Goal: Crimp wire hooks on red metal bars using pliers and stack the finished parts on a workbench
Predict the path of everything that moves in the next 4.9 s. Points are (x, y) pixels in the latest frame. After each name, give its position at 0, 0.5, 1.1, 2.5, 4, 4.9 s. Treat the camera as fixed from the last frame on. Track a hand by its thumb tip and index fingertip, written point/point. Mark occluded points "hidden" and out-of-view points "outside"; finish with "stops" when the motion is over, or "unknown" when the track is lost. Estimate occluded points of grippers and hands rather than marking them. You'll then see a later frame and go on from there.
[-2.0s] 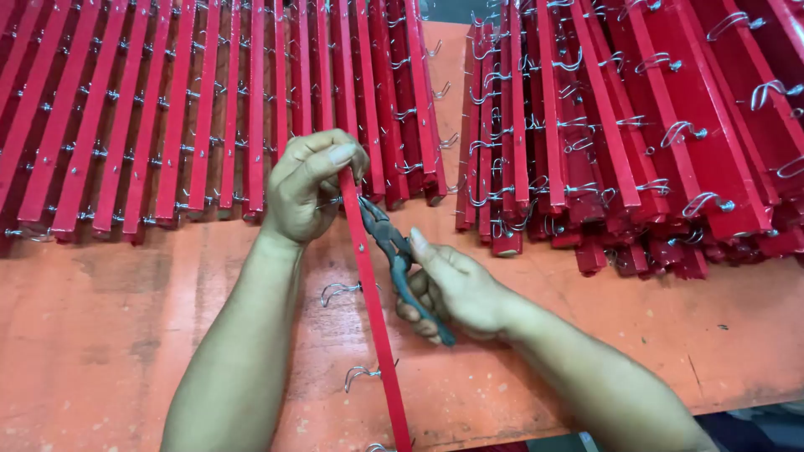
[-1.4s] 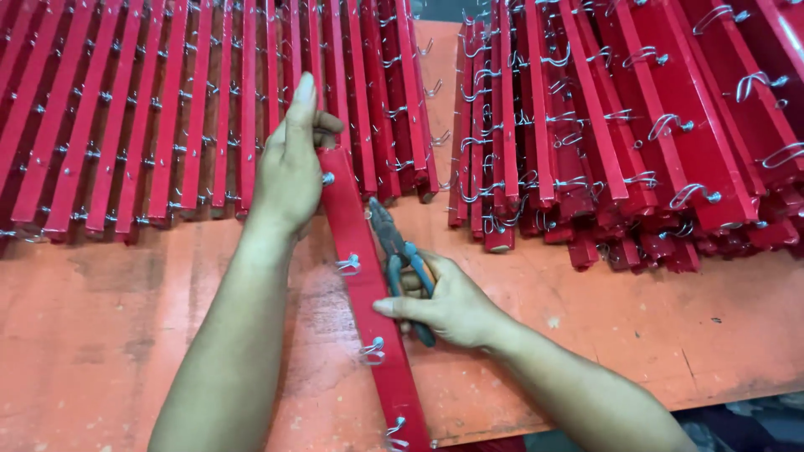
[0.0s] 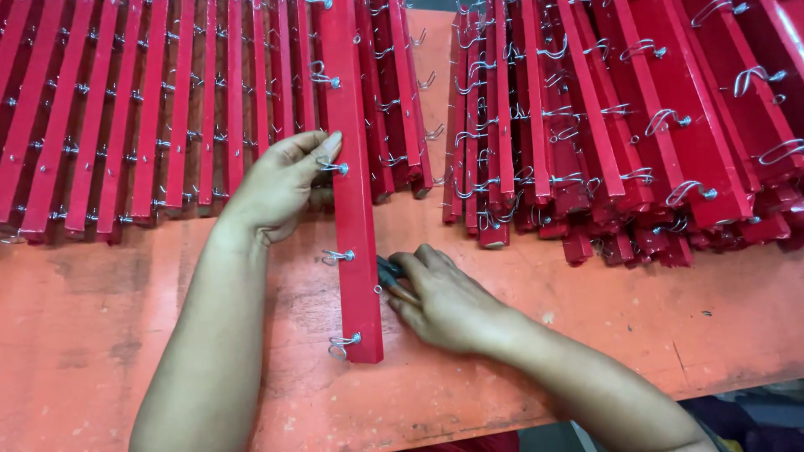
red bar with wire hooks: (352, 169) (354, 163) (356, 129) (390, 40) (401, 58) (401, 58)
pliers with blue and orange handles: (389, 271) (407, 298) stops
red bar with wire hooks: (536, 90) (536, 90) (536, 90) (536, 90) (533, 68) (535, 30)
left hand: (338, 136)/(338, 151) (342, 130)/(343, 140) (325, 119)/(333, 109) (385, 167)/(381, 145) (513, 120)/(503, 114) (539, 76)/(518, 78)
right hand: (392, 301)/(391, 265) (394, 236)/(385, 267) (375, 202)/(391, 193) (378, 117)/(397, 113) (530, 136)/(547, 139) (538, 150)/(542, 138)

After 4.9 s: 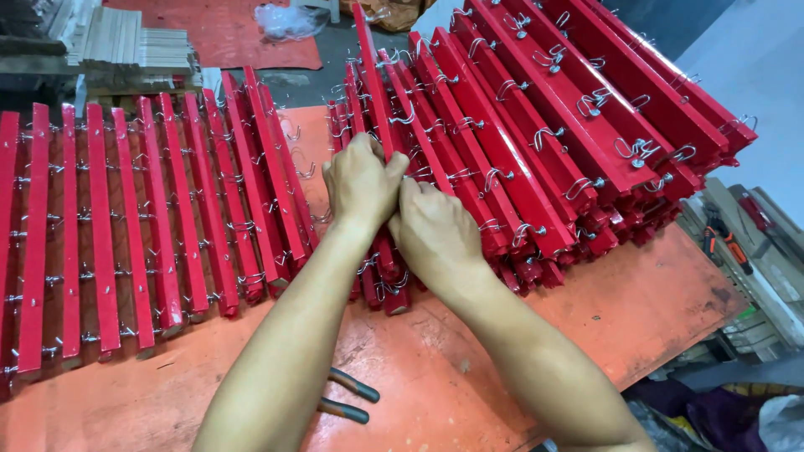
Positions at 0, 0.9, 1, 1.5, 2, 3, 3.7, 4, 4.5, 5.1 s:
pliers with blue and orange handles: (339, 392) (339, 392) (339, 392) (339, 392) (339, 392) (339, 392) (308, 350) (334, 320) (333, 304) (334, 297)
red bar with wire hooks: (376, 126) (312, 337) (305, 353) (288, 409) (274, 406) (258, 424) (274, 426) (264, 435) (263, 441) (270, 439)
left hand: (396, 156)/(381, 158) (307, 396)/(318, 392) (299, 410)/(310, 412) (198, 290)/(173, 247) (160, 293)/(166, 253) (175, 259)/(220, 269) (230, 271)/(248, 288) (220, 281)/(236, 290) (233, 286)/(242, 296) (243, 284)/(252, 294)
right hand: (407, 219)/(408, 208) (317, 281)/(292, 284) (305, 303)/(288, 312) (281, 384)/(262, 369) (273, 422)/(258, 399) (286, 440)/(285, 426) (324, 377)/(316, 351) (347, 329)/(333, 334) (339, 317)/(329, 322) (339, 302)/(335, 308)

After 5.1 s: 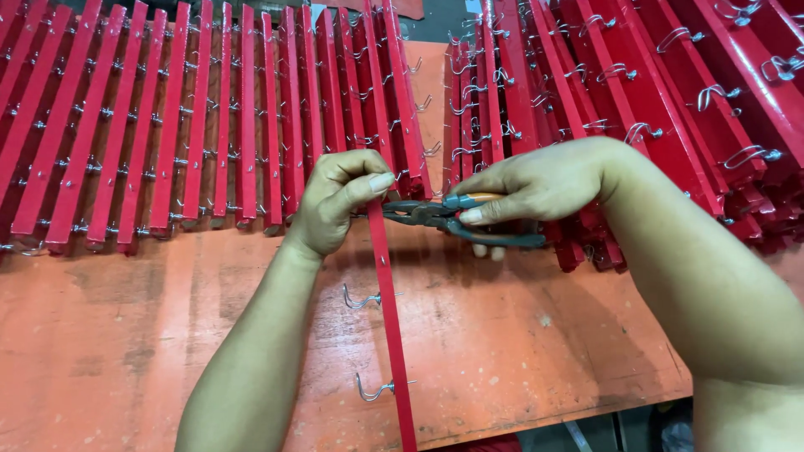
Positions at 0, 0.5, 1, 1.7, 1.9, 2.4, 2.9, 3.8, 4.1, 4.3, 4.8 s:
pliers with blue and orange handles: (450, 217) (434, 235) (408, 257) (442, 253) (440, 251) (449, 242) (455, 241) (438, 263) (430, 259) (451, 256) (470, 282)
red bar with wire hooks: (391, 316) (379, 308) (384, 307) (416, 302) (415, 303) (424, 303) (427, 301) (415, 309) (410, 311) (403, 315) (404, 320)
left hand: (387, 177)/(387, 191) (370, 168)/(375, 188) (361, 156)/(376, 182) (395, 233)/(379, 206) (394, 237)/(388, 225) (399, 256)/(394, 246) (405, 257)/(401, 248) (381, 199)/(420, 203) (377, 189)/(410, 200) (394, 218)/(405, 203) (399, 227)/(405, 216)
right hand: (465, 217)/(450, 227) (438, 208)/(442, 255) (415, 249)/(395, 279) (409, 280)/(409, 262) (407, 275)/(408, 259) (416, 272)/(420, 256) (417, 275)/(420, 253) (411, 298)/(411, 281) (403, 302)/(406, 283) (445, 270)/(442, 282) (473, 290)/(471, 308)

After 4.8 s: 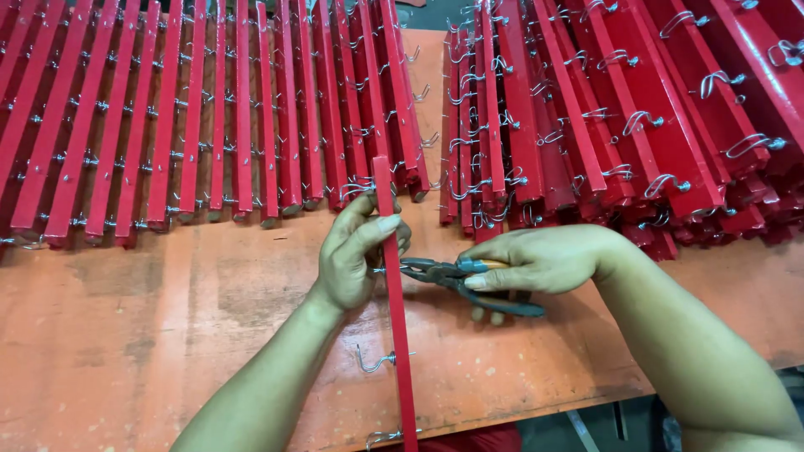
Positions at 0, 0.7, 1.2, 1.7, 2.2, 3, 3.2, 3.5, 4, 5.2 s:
pliers with blue and orange handles: (460, 276) (461, 275) (460, 276) (408, 312) (403, 315) (444, 218) (441, 219) (406, 241) (387, 237) (438, 252)
red bar with wire hooks: (398, 314) (395, 317) (397, 318) (375, 312) (371, 293) (414, 212) (412, 213) (375, 232) (352, 234) (356, 234)
left hand: (392, 221)/(400, 210) (394, 226)/(399, 213) (396, 226)/(400, 214) (354, 206)/(362, 209) (290, 166)/(343, 175) (391, 230)/(390, 215) (395, 248)/(383, 185) (275, 178)/(371, 175) (313, 183)/(343, 180) (379, 220)/(373, 179)
right hand: (467, 283)/(465, 301) (469, 280)/(465, 294) (466, 283)/(471, 301) (417, 287)/(422, 360) (383, 368)/(387, 336) (414, 255)/(422, 232) (407, 259)/(415, 232) (378, 290)/(392, 266) (365, 290)/(374, 265) (446, 262)/(452, 275)

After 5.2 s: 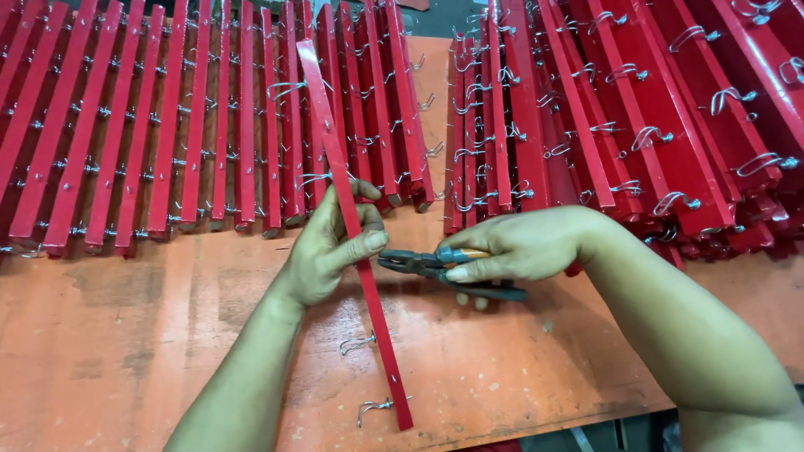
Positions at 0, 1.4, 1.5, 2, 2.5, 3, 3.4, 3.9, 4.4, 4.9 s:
pliers with blue and orange handles: (442, 267) (403, 305) (412, 301) (432, 246) (475, 203) (447, 217) (407, 257) (400, 278) (400, 279) (408, 273)
red bar with wire hooks: (359, 249) (351, 246) (346, 241) (384, 256) (451, 191) (412, 250) (387, 287) (379, 309) stops
left hand: (384, 235)/(378, 192) (336, 197)/(350, 201) (329, 195)/(347, 195) (333, 193)/(346, 200) (373, 243)/(391, 265) (305, 195)/(341, 213) (339, 220)/(348, 220) (369, 243)/(376, 224) (360, 246)/(374, 231) (392, 280)/(377, 234)
right hand: (451, 278)/(457, 291) (403, 313)/(399, 336) (403, 310)/(399, 326) (385, 297)/(395, 240) (443, 209)/(438, 204) (418, 239)/(433, 256) (384, 285)/(399, 289) (373, 312)/(385, 305) (373, 318)/(397, 312) (392, 332)/(395, 306)

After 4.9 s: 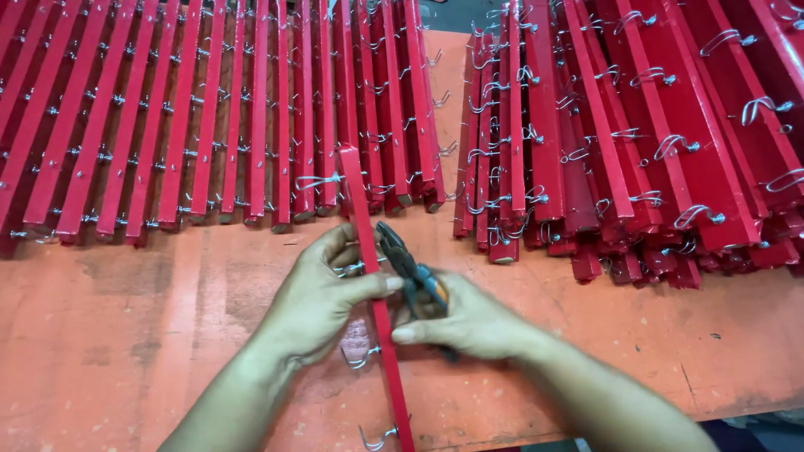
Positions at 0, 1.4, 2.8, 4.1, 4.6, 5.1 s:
pliers with blue and orange handles: (415, 276) (418, 309) (412, 272) (403, 292) (406, 298) (453, 235)
red bar with wire hooks: (381, 314) (362, 318) (386, 312) (376, 338) (383, 335) (363, 335)
left hand: (398, 283)/(384, 236) (376, 292)/(361, 249) (303, 130)/(360, 147) (359, 231)/(365, 167) (393, 222)/(370, 180) (366, 234)/(355, 185)
right hand: (396, 336)/(400, 309) (417, 282)/(445, 354) (389, 320)/(407, 298) (374, 354)/(376, 302) (381, 362)/(376, 302) (470, 253)/(464, 266)

